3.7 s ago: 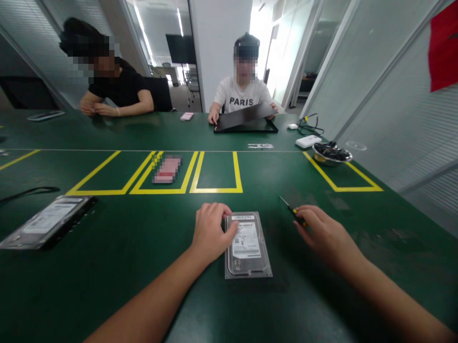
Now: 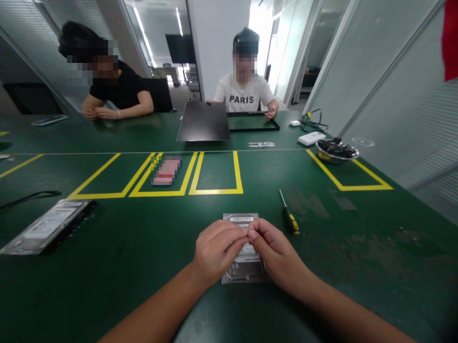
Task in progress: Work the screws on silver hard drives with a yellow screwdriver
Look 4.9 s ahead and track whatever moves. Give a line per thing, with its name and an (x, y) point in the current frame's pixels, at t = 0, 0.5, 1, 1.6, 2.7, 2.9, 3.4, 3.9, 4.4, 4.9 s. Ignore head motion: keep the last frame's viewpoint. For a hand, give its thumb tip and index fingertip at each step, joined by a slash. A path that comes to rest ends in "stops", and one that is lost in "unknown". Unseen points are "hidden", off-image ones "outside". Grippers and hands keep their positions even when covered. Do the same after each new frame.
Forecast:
left hand: (247, 239)/(250, 235) (240, 237)/(245, 235) (231, 221)/(232, 223) (245, 206)/(244, 204) (250, 213)/(253, 214) (250, 213)/(252, 214) (250, 213)/(251, 215) (250, 213)/(252, 215) (250, 215)/(253, 215) (250, 200)/(250, 201)
right hand: (249, 229)/(251, 241) (254, 243)/(247, 243) (241, 289)/(238, 241) (235, 293)/(234, 247) stops

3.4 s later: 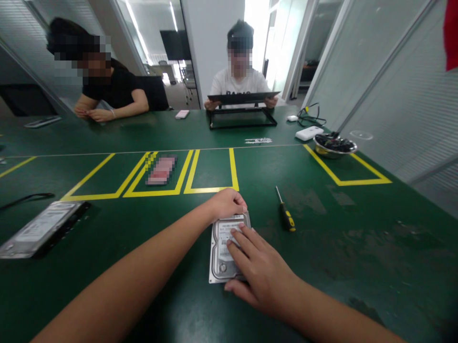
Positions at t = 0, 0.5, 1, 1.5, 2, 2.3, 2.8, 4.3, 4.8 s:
yellow and black screwdriver: (286, 214) (286, 214) (286, 214) (286, 214) (286, 214) (280, 209) (281, 204) (245, 183) (244, 184)
left hand: (244, 210)/(246, 212) (244, 210)/(247, 212) (245, 212)/(248, 212) (244, 197)/(244, 198) (242, 226)/(246, 222) (252, 241)/(249, 219) (265, 270)/(248, 216) unknown
right hand: (226, 289)/(225, 245) (227, 289)/(225, 244) (227, 289)/(225, 245) (227, 289)/(225, 246) (266, 225)/(266, 224) (282, 216)/(287, 211) (286, 209)/(288, 206) (252, 175)/(250, 167) (250, 177)/(249, 170)

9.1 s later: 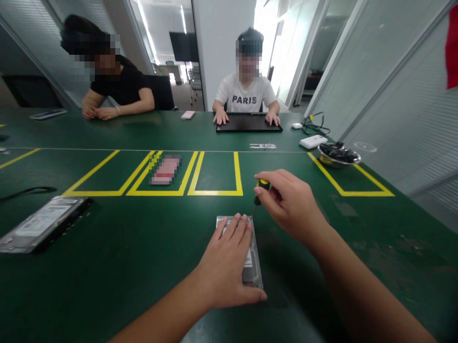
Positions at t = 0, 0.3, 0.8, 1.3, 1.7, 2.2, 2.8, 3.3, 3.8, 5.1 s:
right hand: (259, 189)/(255, 180) (259, 187)/(254, 181) (261, 186)/(261, 186) (264, 186)/(262, 185) (263, 186)/(263, 185) (263, 187)/(262, 185) (264, 187)/(262, 185) (267, 188)/(264, 189) (265, 188)/(267, 190) (267, 189)/(262, 187)

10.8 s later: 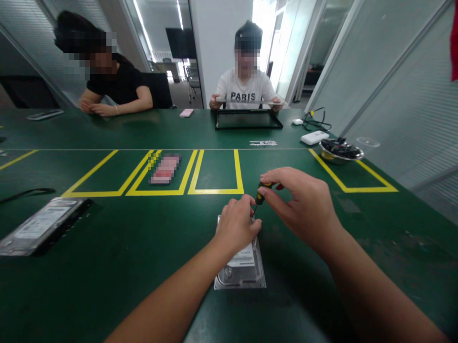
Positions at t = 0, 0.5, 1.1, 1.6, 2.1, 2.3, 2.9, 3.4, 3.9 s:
left hand: (256, 221)/(254, 207) (255, 220)/(254, 207) (257, 220)/(255, 207) (203, 193)/(198, 190) (212, 196)/(207, 194) (241, 218)/(241, 205) (253, 220)/(253, 207) stops

